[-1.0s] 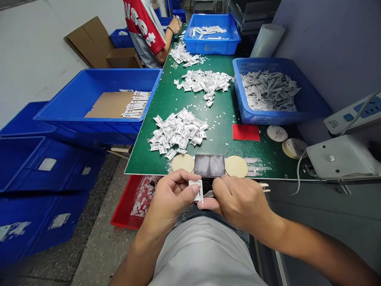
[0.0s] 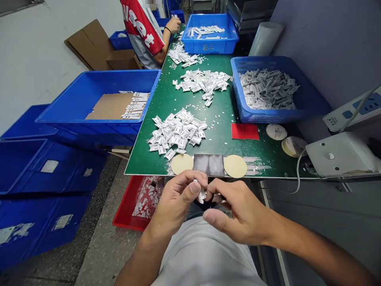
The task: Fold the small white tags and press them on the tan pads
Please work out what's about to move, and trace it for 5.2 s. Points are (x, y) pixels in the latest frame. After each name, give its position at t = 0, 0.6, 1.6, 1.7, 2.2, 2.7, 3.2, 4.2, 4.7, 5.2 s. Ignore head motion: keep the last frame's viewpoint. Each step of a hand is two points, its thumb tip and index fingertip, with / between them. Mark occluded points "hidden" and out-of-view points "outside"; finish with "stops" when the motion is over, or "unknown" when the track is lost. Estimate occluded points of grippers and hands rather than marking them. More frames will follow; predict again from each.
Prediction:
small white tag: (201, 194) (202, 203) hidden hidden hidden hidden hidden hidden hidden hidden
small white tag: hidden hidden hidden hidden hidden (188, 156) (179, 177) (188, 184) (188, 182) (192, 193)
slim knife with pale handle: (229, 202) (238, 194) (248, 202) (254, 199) (269, 219) (255, 190) (223, 186) (225, 184) (223, 189) (221, 191)
left hand: (198, 182)/(203, 186) (203, 188)/(206, 198) (187, 134)/(189, 138) (189, 122)/(188, 129) (216, 97)/(212, 95) (188, 156)/(188, 138) (180, 175)/(183, 158) (189, 180)/(186, 175) (190, 178)/(186, 174) (187, 176)/(194, 190)
right hand: (205, 212)/(209, 205) (200, 211)/(221, 200) (227, 201)/(235, 205) (235, 199)/(242, 207) (263, 201)/(258, 208) (243, 186)/(233, 185) (192, 201)/(201, 188) (192, 197)/(211, 191) (192, 200)/(207, 194) (189, 212)/(202, 194)

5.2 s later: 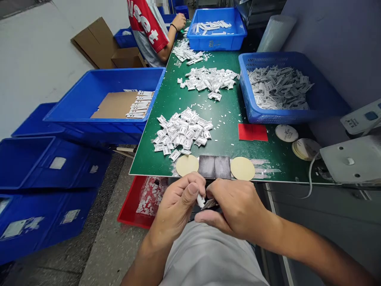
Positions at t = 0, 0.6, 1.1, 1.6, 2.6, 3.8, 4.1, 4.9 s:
small white tag: hidden hidden hidden hidden (220, 90) (206, 196) (207, 195) (211, 203)
slim knife with pale handle: (231, 199) (233, 194) (234, 194) (235, 200) (275, 214) (250, 192) (251, 194) (245, 212)
left hand: (195, 181)/(202, 196) (198, 184)/(200, 201) (199, 184)/(200, 204) (197, 176)/(201, 194) (225, 94)/(223, 89) (209, 194)/(211, 182) (212, 193)/(212, 183) (206, 185)/(218, 188)
right hand: (198, 222)/(210, 200) (196, 215)/(218, 200) (196, 214)/(219, 200) (202, 217)/(222, 208) (269, 199)/(261, 205) (210, 213)/(233, 198) (212, 212)/(235, 202) (217, 211)/(220, 217)

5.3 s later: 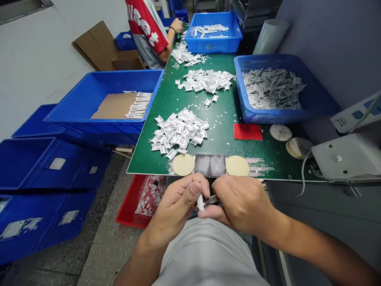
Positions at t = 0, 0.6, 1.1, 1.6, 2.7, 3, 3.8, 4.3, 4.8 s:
small white tag: (207, 102) (207, 102) (207, 102) (207, 102) (192, 179) (194, 189) (192, 188) (191, 185) (190, 197)
slim knife with pale handle: (233, 192) (236, 192) (236, 195) (254, 195) (240, 193) (230, 190) (231, 192) (229, 192) (226, 200)
left hand: (198, 181)/(205, 198) (199, 181)/(206, 199) (198, 181)/(205, 199) (204, 119)/(199, 124) (192, 174)/(196, 163) (194, 184)/(193, 177) (192, 183)/(191, 177) (192, 180)/(190, 173) (186, 177)/(196, 188)
right hand: (200, 214)/(220, 199) (202, 215)/(220, 199) (205, 213)/(222, 203) (245, 200)/(246, 207) (212, 210)/(220, 193) (192, 211)/(216, 197) (194, 200)/(218, 198) (193, 203)/(214, 199) (190, 221)/(204, 197)

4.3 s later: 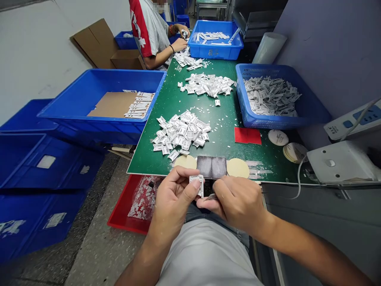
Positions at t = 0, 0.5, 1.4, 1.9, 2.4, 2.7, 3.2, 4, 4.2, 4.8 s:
small white tag: (197, 185) (199, 196) (199, 199) (200, 198) (200, 197) (203, 196) hidden hidden hidden hidden
small white tag: (217, 102) (217, 102) (217, 102) (217, 102) (217, 102) (217, 102) (217, 102) (201, 150) (198, 182) (200, 191)
slim knife with pale handle: (235, 192) (233, 200) (234, 192) (236, 192) (236, 193) (236, 194) (270, 222) (259, 193) (248, 193) (241, 189)
left hand: (199, 180)/(197, 174) (196, 177)/(205, 188) (199, 177)/(205, 191) (199, 177)/(206, 189) (198, 176)/(205, 186) (201, 179)/(208, 188) (207, 105)/(200, 109) (205, 140)/(212, 135) (201, 176)/(204, 168) (200, 185)/(201, 183)
right hand: (200, 202)/(219, 199) (200, 219)/(210, 197) (198, 210)/(219, 198) (200, 206)/(221, 199) (201, 205)/(222, 200) (202, 208)/(221, 201) (280, 243)/(251, 231) (248, 186)/(236, 188) (225, 211)/(226, 196) (205, 207)/(225, 198)

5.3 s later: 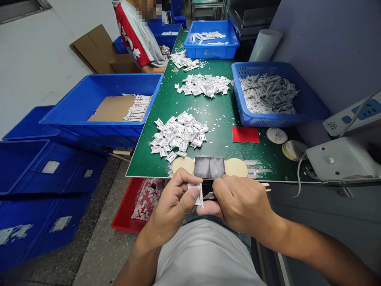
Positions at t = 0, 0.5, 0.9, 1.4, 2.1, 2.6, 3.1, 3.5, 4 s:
small white tag: (196, 194) (196, 193) (200, 191) (196, 207) (197, 208) (198, 207) (199, 200) hidden hidden
slim knife with pale handle: (236, 191) (236, 195) (232, 202) (228, 198) (233, 196) (234, 197) (234, 207) (265, 158) (266, 154)
left hand: (194, 188)/(195, 185) (196, 186)/(196, 184) (197, 188)/(206, 180) (192, 184)/(199, 201) (193, 185)/(202, 201) (195, 183)/(202, 199) (193, 179)/(199, 194) (202, 140)/(200, 141) (173, 153)/(164, 128)
right hand: (200, 210)/(222, 199) (201, 211)/(222, 204) (206, 197)/(209, 210) (195, 226)/(212, 204) (197, 213)/(217, 205) (198, 210)/(218, 206) (208, 225)/(219, 215) (253, 154)/(254, 151) (209, 165)/(212, 131)

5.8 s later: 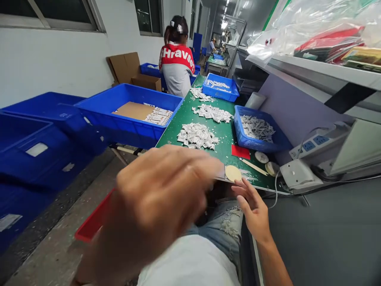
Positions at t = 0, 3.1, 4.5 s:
small white tag: hidden (230, 181) (219, 151)
round tan pad: (233, 173) (233, 173) (255, 169)
left hand: (199, 181)/(212, 171) (196, 178)/(196, 173) (194, 163)/(192, 163)
right hand: (240, 201)/(244, 180) (235, 177)/(229, 171) (266, 171)/(264, 175)

